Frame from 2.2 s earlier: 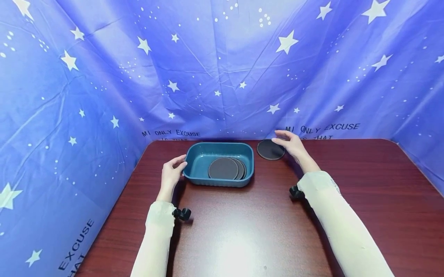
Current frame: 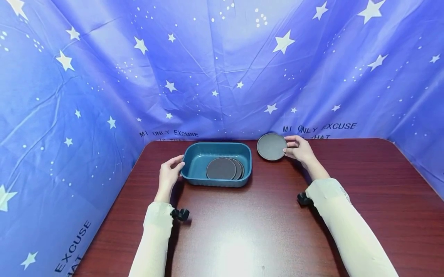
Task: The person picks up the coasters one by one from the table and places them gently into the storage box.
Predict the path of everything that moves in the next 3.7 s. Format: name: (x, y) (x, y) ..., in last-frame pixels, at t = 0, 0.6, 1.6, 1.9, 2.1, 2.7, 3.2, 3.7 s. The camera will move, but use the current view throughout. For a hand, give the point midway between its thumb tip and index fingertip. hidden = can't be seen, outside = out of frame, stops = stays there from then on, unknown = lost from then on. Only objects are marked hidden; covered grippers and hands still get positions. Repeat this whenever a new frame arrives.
round dark gray coaster: (272, 146) (270, 144) (247, 146) (238, 151) (231, 157) (226, 166) (223, 169) (223, 169)
right hand: (287, 145) (287, 142) (264, 142) (253, 144) (245, 148) (234, 154) (233, 153) unknown

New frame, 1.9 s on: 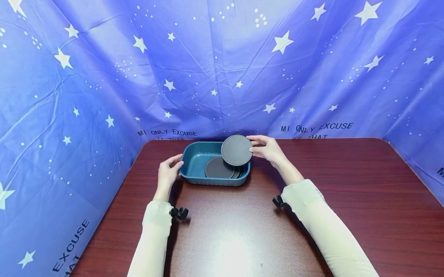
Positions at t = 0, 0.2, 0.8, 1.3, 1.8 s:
round dark gray coaster: (237, 150) (230, 156) (224, 165) (222, 168) (222, 168)
right hand: (252, 144) (244, 147) (233, 153) (232, 152) unknown

